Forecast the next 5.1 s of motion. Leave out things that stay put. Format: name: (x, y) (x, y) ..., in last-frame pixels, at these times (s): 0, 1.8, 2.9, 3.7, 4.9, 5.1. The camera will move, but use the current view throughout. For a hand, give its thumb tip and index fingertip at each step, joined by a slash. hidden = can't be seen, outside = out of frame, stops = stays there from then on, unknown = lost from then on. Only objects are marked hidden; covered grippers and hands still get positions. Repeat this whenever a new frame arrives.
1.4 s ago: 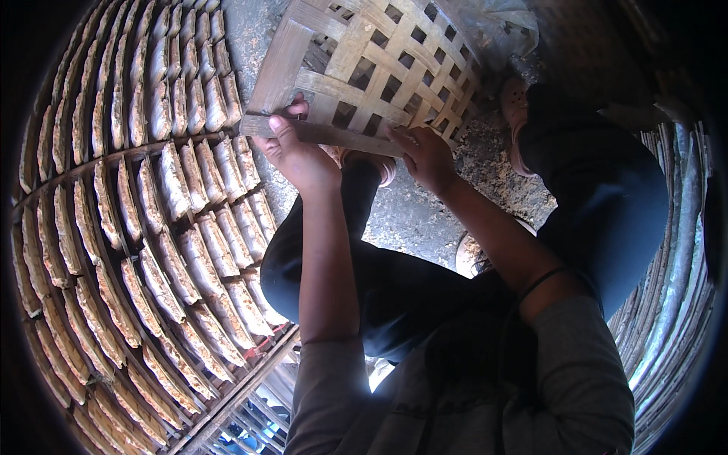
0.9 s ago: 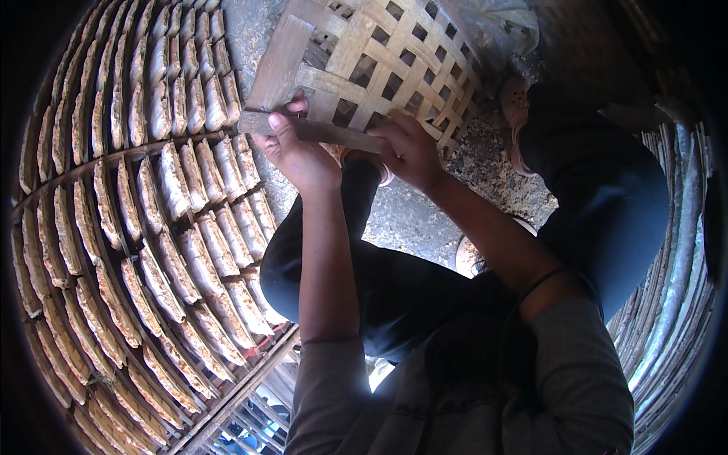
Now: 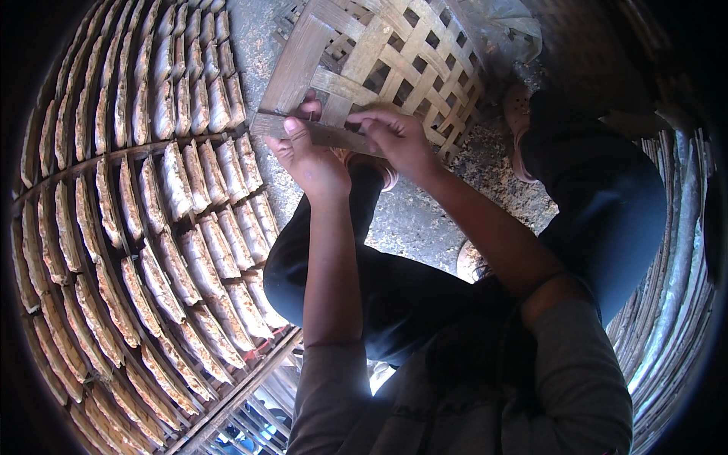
woven bamboo tray: (384, 68) (496, 56) (645, 195) hidden hidden hidden
left hand: (288, 117)/(288, 105) (450, 154)/(397, 108) (401, 91)/(389, 68) (367, 74)/(363, 59) (360, 56)/(363, 38) (380, 34)/(385, 17)
right hand: (364, 123)/(351, 121) (451, 56)/(469, 44) (643, 248)/(653, 187) unknown

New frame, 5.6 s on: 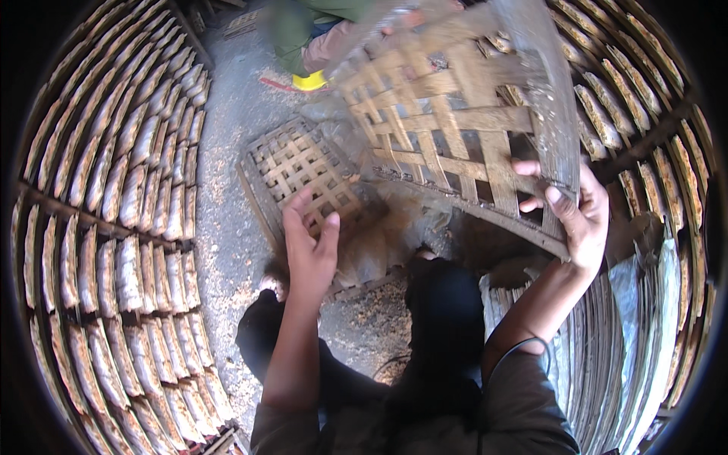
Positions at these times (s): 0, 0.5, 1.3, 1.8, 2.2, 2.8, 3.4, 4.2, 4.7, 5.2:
woven bamboo tray: (455, 119) (347, 297) (338, 275) (327, 261) stops
left hand: (335, 216)/(305, 191) (245, 253)/(232, 243) (271, 285)/(260, 281) (259, 279)/(248, 275) (259, 277)/(248, 274) (261, 280)/(251, 276) (260, 276)/(250, 275) (262, 277)/(251, 275) (263, 273)/(252, 272) (260, 270)/(252, 269)
right hand: (555, 186)/(542, 154) (410, 259)/(390, 239) (393, 217)/(399, 208) (387, 246)/(391, 236) (380, 248)/(392, 236) (390, 247)/(398, 228) (392, 250)/(393, 231) (386, 258)/(399, 244) (394, 258)/(400, 254) (391, 253)/(395, 252)

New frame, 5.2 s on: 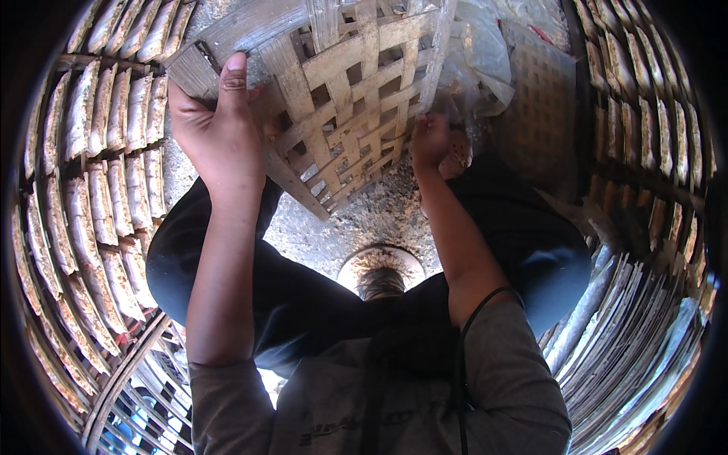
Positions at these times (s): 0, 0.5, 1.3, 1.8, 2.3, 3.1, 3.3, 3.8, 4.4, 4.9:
woven bamboo tray: (344, 97) (357, 84) (328, 98) (335, 91) (338, 99) (327, 96) stops
left hand: (238, 58)/(225, 59) (260, 28)/(243, 29) (217, 53)/(210, 56) (230, 41)/(221, 44) (233, 41)/(216, 45) (224, 44)/(213, 45) stops
right hand: (422, 116)/(428, 118) (428, 137)/(424, 139) (411, 173)/(418, 173) (414, 139)/(408, 149) (413, 156)/(413, 160) (412, 138)/(410, 141) (412, 140)/(410, 141) (408, 148)/(414, 142) (402, 170)/(405, 165) (405, 174)/(409, 176)

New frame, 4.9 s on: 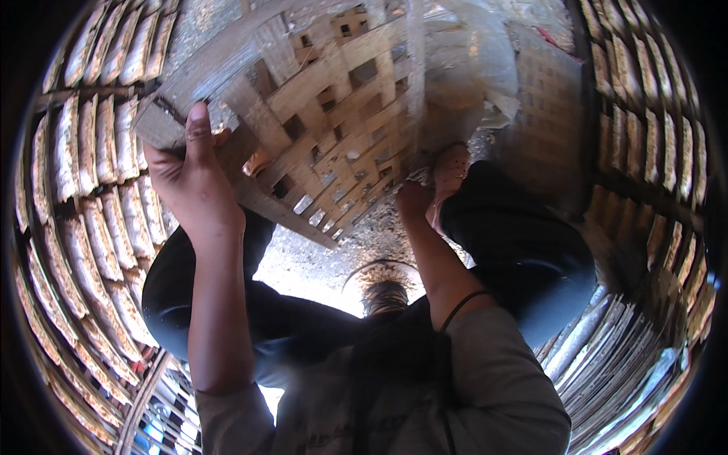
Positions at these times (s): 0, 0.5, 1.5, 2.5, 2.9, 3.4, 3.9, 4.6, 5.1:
woven bamboo tray: (324, 123) (415, 176) (698, 181) (611, 121) (597, 110) (582, 118) (549, 115) (566, 116) (566, 116)
translucent plastic sheet: hidden hidden hidden (509, 50) (509, 50) (509, 50) (509, 50) (484, 43) hidden
left hand: (199, 108)/(189, 105) (159, 147)/(147, 147) unknown
right hand: (404, 186)/(408, 188) (454, 80)/(434, 86) unknown

